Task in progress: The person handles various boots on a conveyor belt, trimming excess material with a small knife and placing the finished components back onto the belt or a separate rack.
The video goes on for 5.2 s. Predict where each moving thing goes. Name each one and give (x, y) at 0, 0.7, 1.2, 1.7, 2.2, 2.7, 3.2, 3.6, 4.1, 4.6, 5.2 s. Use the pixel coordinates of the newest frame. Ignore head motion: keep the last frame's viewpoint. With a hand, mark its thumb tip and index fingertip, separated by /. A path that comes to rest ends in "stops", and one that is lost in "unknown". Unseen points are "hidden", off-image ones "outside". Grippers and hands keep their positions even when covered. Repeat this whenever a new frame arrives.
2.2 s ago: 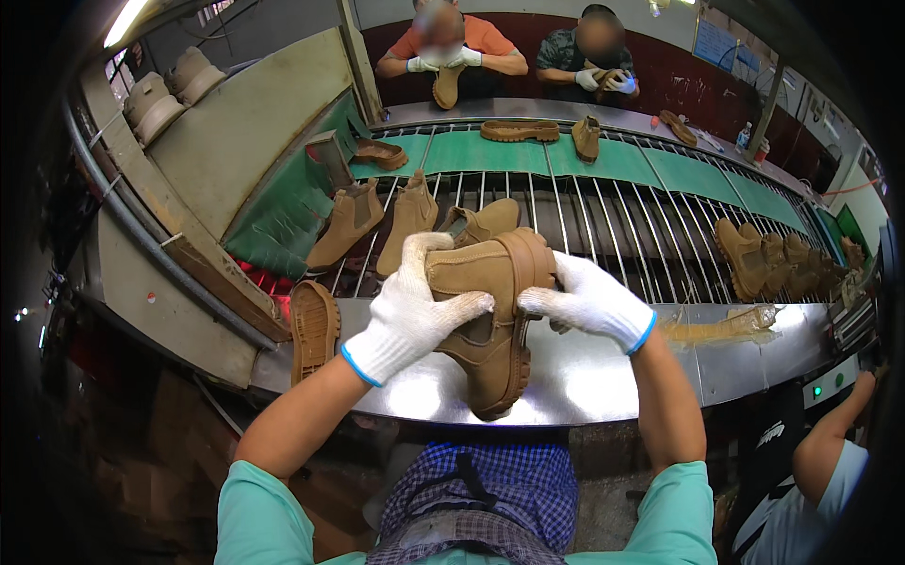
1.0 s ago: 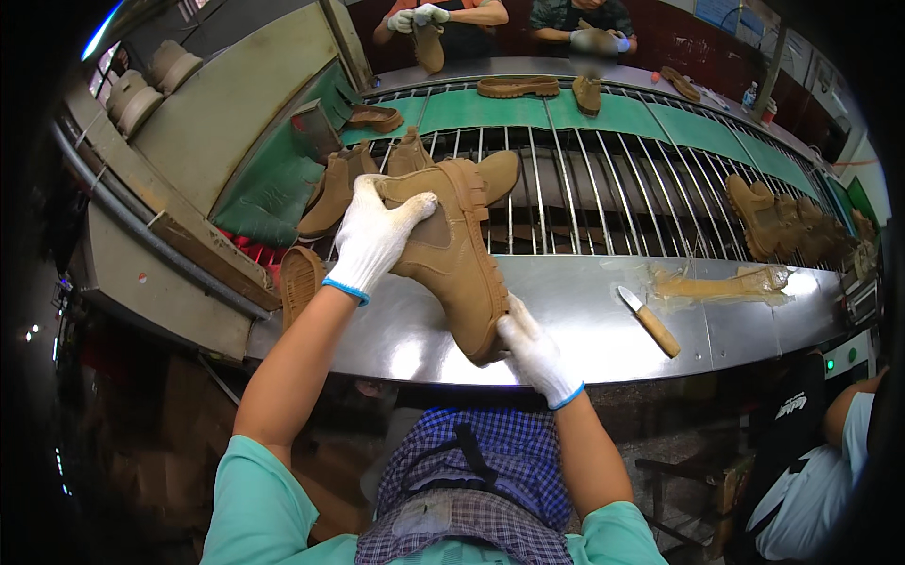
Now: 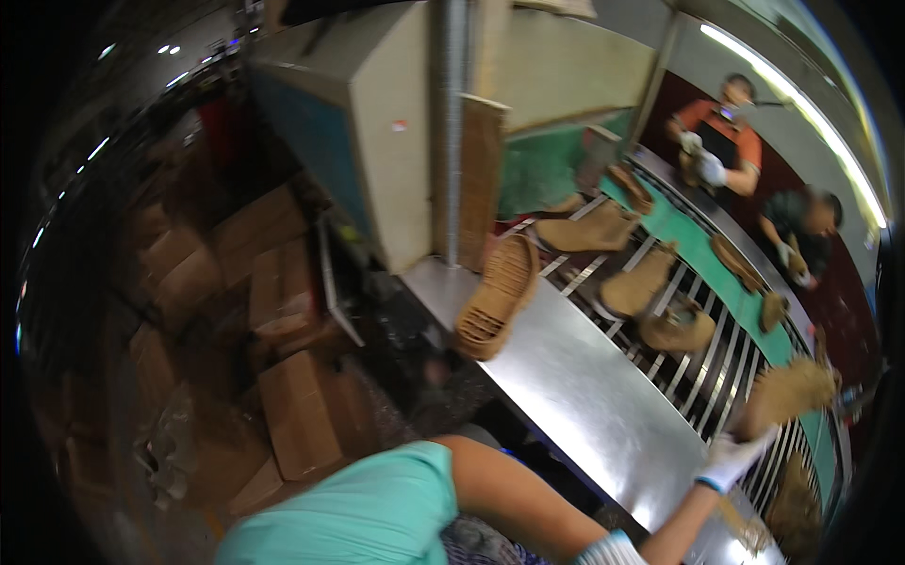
tan boot with lug sole: (785, 395) (738, 430) stops
tan suede boot upper: (676, 328) (670, 337) (721, 415) (612, 530) (580, 548) (627, 552) outside outside outside outside outside
brown rubber sole: (498, 297) (498, 297) (498, 297) (483, 309) (533, 401) (587, 517) (592, 527) (554, 540) (572, 513) (583, 516) (588, 524)
left hand: outside/(748, 530) (686, 524)/(724, 502) (561, 379)/(573, 361) (530, 257)/(503, 222) (578, 357)/(587, 337) (580, 523)/(631, 473) (600, 529)/(615, 516) (592, 502)/(596, 515) (620, 485)/(624, 492) (625, 500)/(623, 502) (623, 515)/(625, 520)
right hand: (750, 410)/(751, 405) (699, 310)/(701, 307) (756, 400)/(734, 412) outside (585, 545)/(569, 529) (660, 561)/(639, 523) outside/(627, 540) outside/(565, 562) outside outside/(529, 564) outside/(529, 562)

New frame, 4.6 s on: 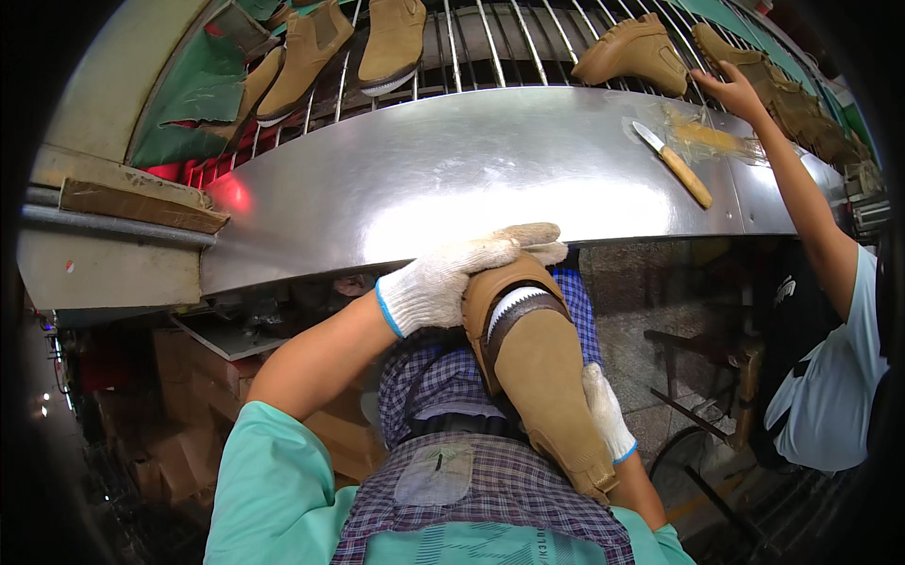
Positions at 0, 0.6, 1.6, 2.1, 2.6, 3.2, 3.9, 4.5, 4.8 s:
tan suede boot upper: (549, 388) (551, 391) (539, 337) (438, 340) (438, 334) (445, 343) (481, 332) (487, 322) (469, 328)
brown rubber sole: (495, 299) (504, 306) (508, 236) (426, 229) (428, 225) (442, 231) (466, 231) (473, 206) (522, 188)
small wooden-handled knife: (673, 164) (673, 164) (673, 164) (663, 150) (498, 301) (555, 261) (481, 164) (624, 127) (624, 127)
left hand: (518, 240)/(550, 232) (538, 259)/(570, 252) (511, 193)/(555, 185) (383, 193)/(436, 200) (387, 189)/(436, 197) (410, 191)/(465, 208) (494, 181)/(516, 186) (401, 166)/(475, 164) (354, 312)/(429, 284)
right hand: (584, 364)/(552, 367) (581, 362)/(552, 361) (573, 307)/(547, 318) (653, 193)/(665, 160) (505, 313)/(504, 321) (517, 296)/(538, 270) (434, 210)/(483, 148) (462, 226)/(478, 179) (822, 302)/(677, 131)

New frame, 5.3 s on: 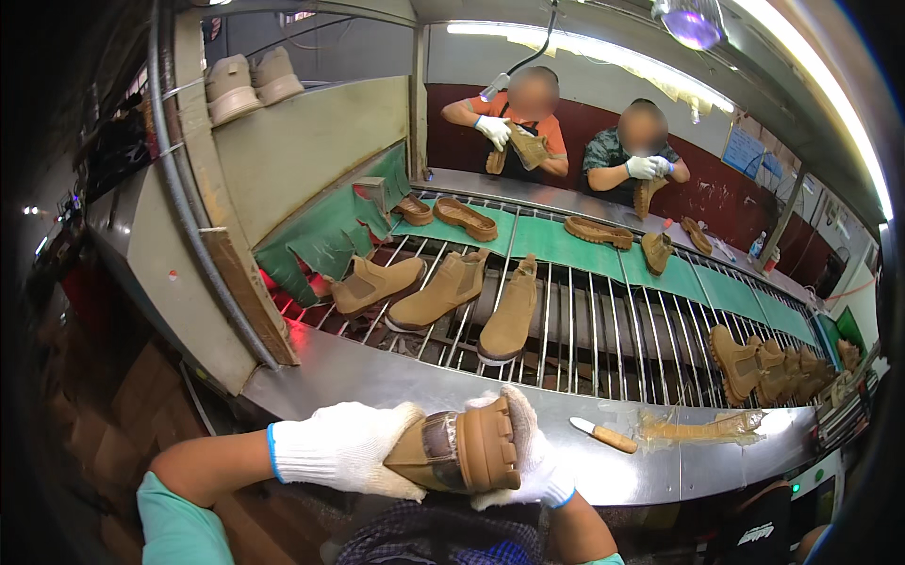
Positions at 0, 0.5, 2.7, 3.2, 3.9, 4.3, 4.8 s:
tan suede boot upper: (421, 452) (426, 462) (489, 438) (542, 450) (489, 479) (441, 459) (437, 464)
brown rubber sole: (489, 445) (540, 419) (545, 426) (570, 442) (563, 480) (474, 432) (474, 446)
left hand: (421, 495)/(413, 425) (411, 511)/(386, 431) (474, 487)/(456, 410) (501, 484)/(510, 425) (470, 504)/(494, 443) (426, 488)/(439, 446) (415, 498)/(434, 464)
right hand: (473, 507)/(506, 386) (595, 425)/(551, 382) (563, 463)/(561, 397) (575, 462)/(570, 429) (583, 522)/(586, 439) (517, 481)/(532, 426) (485, 511)/(531, 452)

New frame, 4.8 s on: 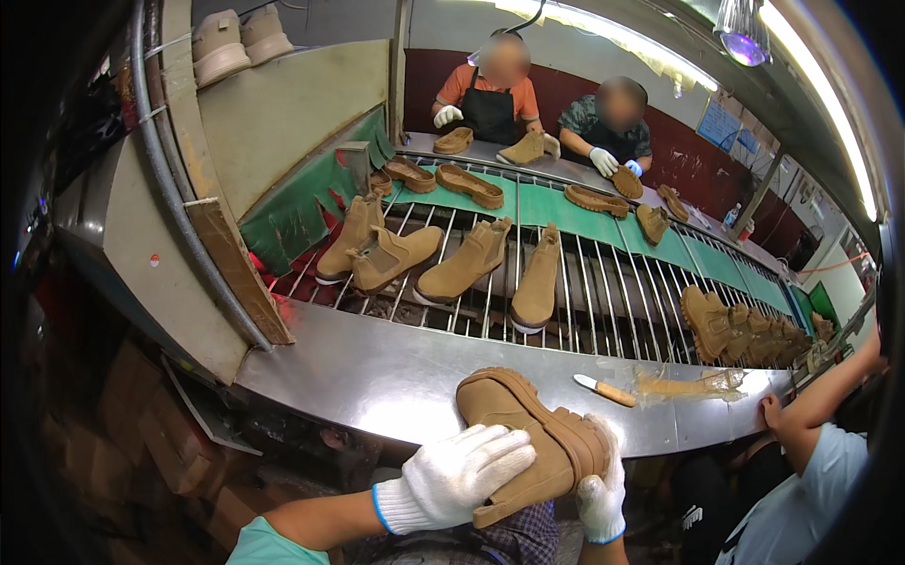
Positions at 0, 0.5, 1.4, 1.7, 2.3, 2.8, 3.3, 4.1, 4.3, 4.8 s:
tan suede boot upper: (520, 445) (510, 447) (501, 444) (506, 442) (494, 431) (485, 427) (405, 403) (341, 392) (337, 385) (321, 379)
brown rubber sole: (554, 421) (541, 426) (536, 420) (538, 418) (533, 396) (526, 398) (469, 385) (365, 379) (362, 374) (342, 360)
tan suede boot upper: (525, 148) (525, 148) (525, 148) (525, 148) (525, 148) (525, 148) (525, 148) (501, 174) (497, 180) (535, 290)
left hand: (505, 483)/(527, 446) (494, 481)/(516, 444) (482, 478)/(506, 441) (487, 475)/(507, 446) (471, 456)/(482, 406) (463, 456)/(471, 408) (414, 431)/(390, 371) (327, 429)/(343, 416) (322, 423)/(334, 409) (422, 314)/(436, 313)
right hand: (586, 478)/(590, 417) (581, 478)/(576, 419) (561, 478)/(571, 417) (569, 479)/(576, 420) (558, 451)/(563, 394) (545, 452)/(554, 396) (545, 304)/(550, 285) (484, 144)/(504, 138) (480, 152)/(491, 160) (538, 327)/(580, 303)

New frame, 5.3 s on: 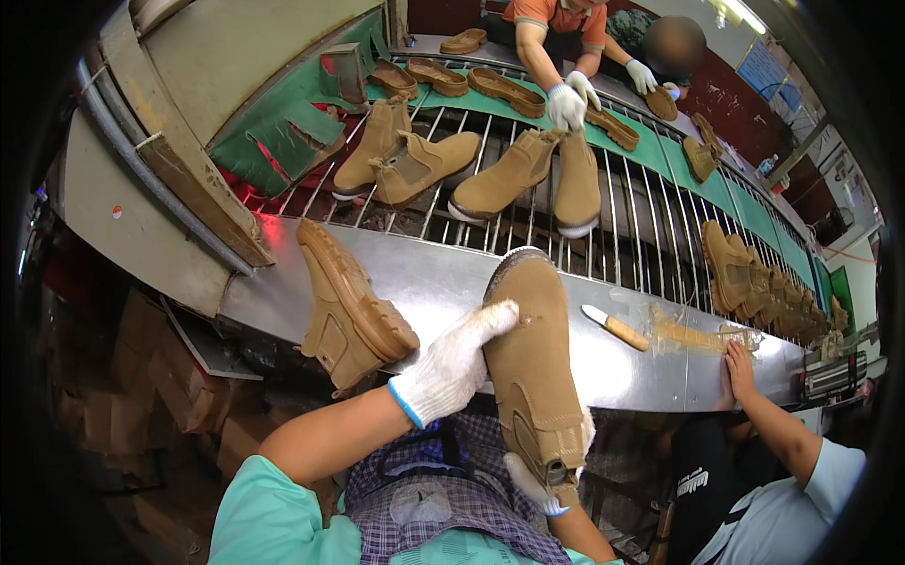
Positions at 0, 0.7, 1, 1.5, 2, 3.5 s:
tan suede boot upper: (534, 360) (520, 368) (518, 371) (518, 373) (530, 325) (555, 344)
left hand: (511, 309)/(524, 305) (516, 318)/(525, 321) (515, 324)/(523, 322) (487, 296)/(512, 306) (482, 356)/(477, 324) (471, 463)/(476, 454)
right hand: (502, 458)/(549, 416) (497, 467)/(553, 423) (497, 460)/(551, 415) (496, 461)/(540, 424) (505, 397)/(558, 354) (576, 391)/(583, 369)

